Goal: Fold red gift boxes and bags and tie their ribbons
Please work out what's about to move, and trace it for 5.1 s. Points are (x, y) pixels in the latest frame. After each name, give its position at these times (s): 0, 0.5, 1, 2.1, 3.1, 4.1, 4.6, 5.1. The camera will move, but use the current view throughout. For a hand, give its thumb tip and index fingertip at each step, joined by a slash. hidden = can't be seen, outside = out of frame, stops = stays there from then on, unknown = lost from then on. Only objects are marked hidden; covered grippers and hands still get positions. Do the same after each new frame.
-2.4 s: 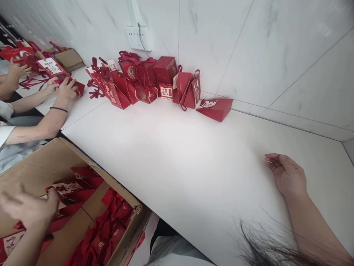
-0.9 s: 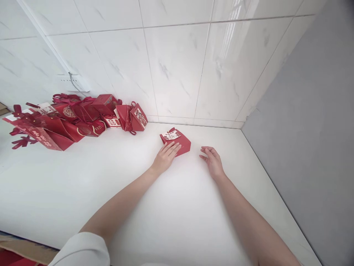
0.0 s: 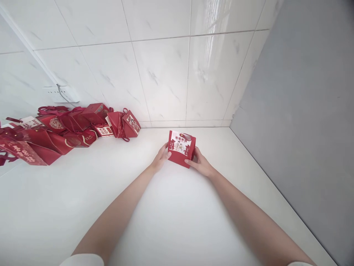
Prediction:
red triangular gift box with white illustrated card and loop strap: (181, 149) (182, 157) (184, 161) (190, 167) (191, 168) (188, 166) stops
left hand: (170, 152)/(169, 142) (174, 163)/(176, 152) (182, 141)/(182, 129) (188, 150)/(188, 153) (189, 152)/(185, 158) (188, 156)/(186, 158) (187, 155)/(182, 160) (185, 155)/(182, 160)
right hand: (186, 160)/(188, 145) (193, 154)/(187, 147) (193, 152)/(187, 136) (194, 154)/(197, 158) (197, 153)/(199, 159) (199, 148)/(196, 149) (193, 152)/(194, 159) (192, 155)/(189, 157)

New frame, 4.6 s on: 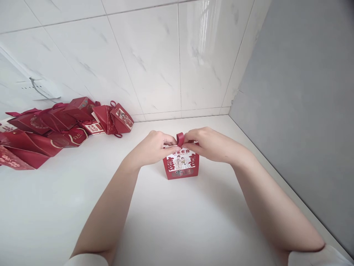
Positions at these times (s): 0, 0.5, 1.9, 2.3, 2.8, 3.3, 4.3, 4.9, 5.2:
red triangular gift box with white illustrated card and loop strap: (181, 162) (181, 163) (184, 161) (184, 154) (179, 141) (182, 139) stops
left hand: (180, 149)/(176, 155) (178, 148)/(175, 154) (183, 149)/(167, 154) (184, 139)/(180, 138) (172, 140)/(174, 136) (173, 141)/(177, 137) (170, 137)/(178, 137) stops
right hand: (187, 144)/(189, 153) (186, 149)/(183, 151) (183, 143)/(191, 148) (184, 134)/(189, 139) (183, 131)/(183, 128) (192, 138)/(190, 133) (191, 141)/(189, 138) stops

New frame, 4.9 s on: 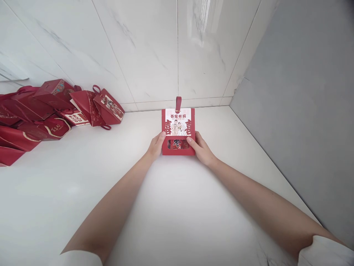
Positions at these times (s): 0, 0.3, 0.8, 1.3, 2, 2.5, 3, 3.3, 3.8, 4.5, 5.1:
left hand: (165, 131)/(174, 132) (165, 131)/(174, 132) (164, 131)/(173, 131) (160, 128)/(171, 129) (163, 129)/(168, 127) (162, 132)/(171, 123) unknown
right hand: (187, 137)/(186, 132) (188, 137)/(186, 132) (189, 135)/(186, 132) (190, 136)/(185, 134) (184, 155)/(190, 123) (179, 151)/(181, 128) (180, 150)/(179, 130) (180, 149)/(179, 130) (182, 147)/(177, 133) stops

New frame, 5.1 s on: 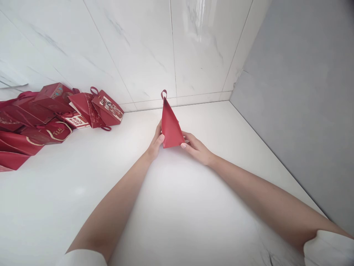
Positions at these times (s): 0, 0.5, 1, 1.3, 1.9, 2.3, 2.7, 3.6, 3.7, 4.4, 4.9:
left hand: (163, 134)/(167, 118) (162, 132)/(169, 121) (154, 132)/(166, 124) (156, 128)/(167, 126) (168, 133)/(167, 126) (165, 132)/(167, 125) (164, 129)/(168, 126) (159, 130)/(166, 124) stops
right hand: (181, 144)/(176, 131) (180, 144)/(177, 132) (179, 147)/(178, 128) (181, 143)/(184, 123) (181, 143)/(190, 119) (179, 144)/(182, 124) (179, 144)/(181, 127) (179, 146)/(183, 126) stops

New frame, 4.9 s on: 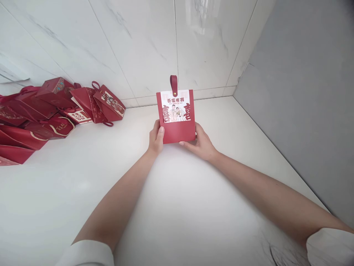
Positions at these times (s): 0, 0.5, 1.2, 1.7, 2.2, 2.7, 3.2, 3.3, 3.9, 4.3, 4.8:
red triangular gift box with white illustrated card and loop strap: (176, 116) (178, 117) (178, 118) (178, 118) (178, 117) (177, 115) (173, 113) (173, 113) (185, 127) stops
left hand: (162, 127)/(167, 119) (164, 123)/(170, 123) (164, 123)/(170, 123) (164, 123)/(171, 124) (163, 122)/(171, 123) (164, 133)/(165, 117) (159, 132)/(162, 117) (157, 125)/(168, 120) (163, 120)/(174, 142) (162, 120)/(175, 143) (161, 120)/(180, 135)
right hand: (181, 143)/(186, 119) (181, 141)/(185, 122) (181, 141)/(185, 124) (181, 140)/(185, 123) (181, 140)/(186, 124) (181, 144)/(191, 115) (181, 147)/(195, 114) (183, 144)/(194, 115) (200, 126)/(191, 124) (201, 126)/(193, 122) (192, 135)/(194, 118)

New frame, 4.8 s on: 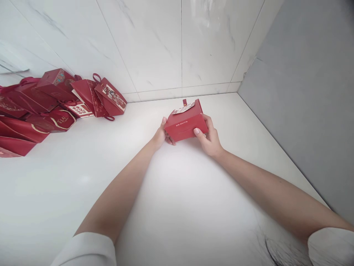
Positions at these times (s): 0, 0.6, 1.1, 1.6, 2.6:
red triangular gift box with white illustrated card and loop strap: (186, 122) (188, 121) (186, 117) (182, 110) (182, 112)
left hand: (163, 114)/(181, 131) (170, 116)/(178, 135) (164, 114)/(183, 126) (167, 118)/(180, 125) (170, 118)/(177, 120)
right hand: (195, 130)/(197, 113) (197, 123)/(196, 116) (195, 124)/(196, 112) (191, 133)/(193, 111) (189, 132)/(191, 114)

